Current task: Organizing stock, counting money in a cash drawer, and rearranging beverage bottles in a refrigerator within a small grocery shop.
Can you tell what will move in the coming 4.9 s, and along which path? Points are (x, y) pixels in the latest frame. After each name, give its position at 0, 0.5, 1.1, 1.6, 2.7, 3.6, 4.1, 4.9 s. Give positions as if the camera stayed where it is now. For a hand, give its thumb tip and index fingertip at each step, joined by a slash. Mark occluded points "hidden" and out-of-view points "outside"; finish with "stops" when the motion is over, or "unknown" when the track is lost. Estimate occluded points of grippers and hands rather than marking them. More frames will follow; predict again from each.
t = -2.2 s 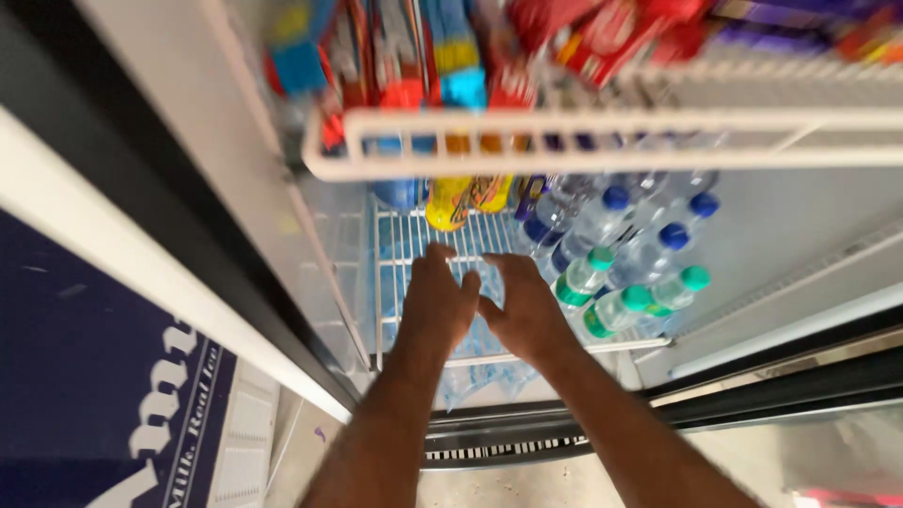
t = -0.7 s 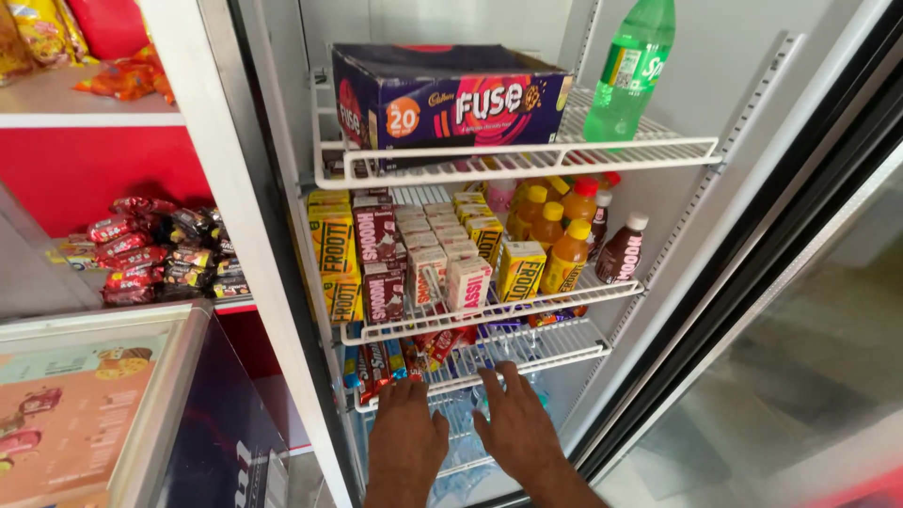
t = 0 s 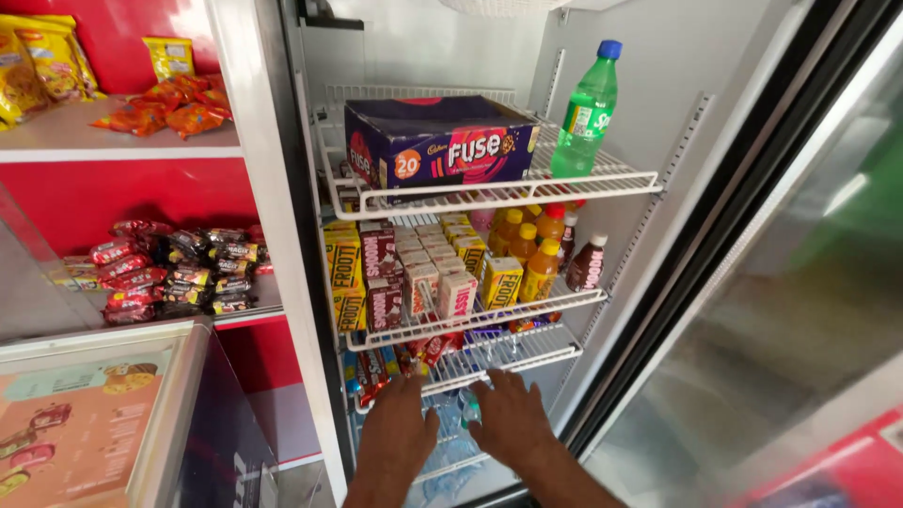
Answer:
black-framed glass refrigerator door: (769, 339) (769, 339) (769, 339) (769, 339) (496, 309) outside stops
left hand: (431, 414)/(419, 382) (388, 413)/(379, 372) (288, 459)/(289, 408) (272, 445)/(263, 405) (314, 340)/(290, 302) (178, 480)/(159, 431) outside unknown
right hand: (473, 433)/(476, 388) (400, 440)/(405, 397) (318, 466)/(338, 427) (306, 485)/(318, 444) (314, 412)/(287, 372) outside/(220, 454) outside unknown

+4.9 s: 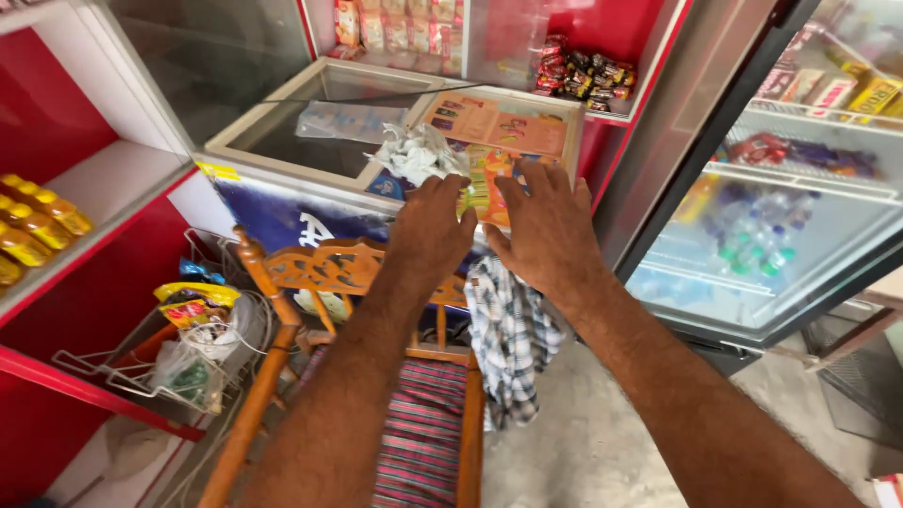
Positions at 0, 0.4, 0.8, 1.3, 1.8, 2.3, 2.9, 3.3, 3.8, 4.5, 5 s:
left hand: (473, 212)/(464, 184) (395, 233)/(387, 204) (364, 229)/(354, 200) (354, 213)/(349, 183) (293, 197)/(289, 168) (236, 194)/(234, 167) (169, 147)/(173, 121) (173, 132)/(177, 103) (164, 102)/(170, 77) (152, 65)/(157, 42) (195, 30)/outside
right hand: (490, 231)/(505, 177) (407, 253)/(418, 201) (376, 250)/(384, 199) (363, 229)/(370, 177) (309, 217)/(316, 166) (239, 207)/(240, 158) (180, 155)/(180, 95) (168, 141)/(169, 88) (160, 116)/(164, 67) (148, 66)/(149, 14) (201, 36)/outside

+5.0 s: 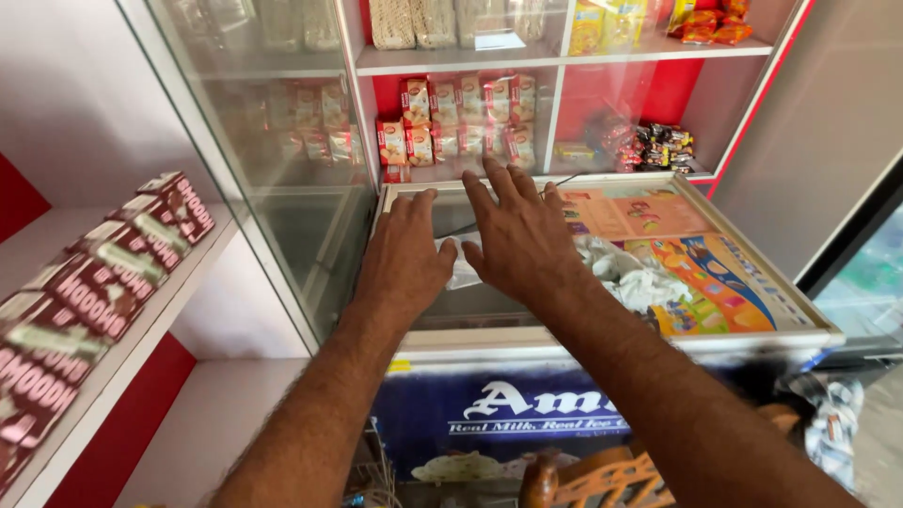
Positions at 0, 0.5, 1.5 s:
left hand: (452, 244)/(430, 190) (455, 211)/(441, 166) (461, 145)/(447, 106)
right hand: (467, 249)/(473, 170) (469, 215)/(479, 146) (477, 146)/(481, 82)

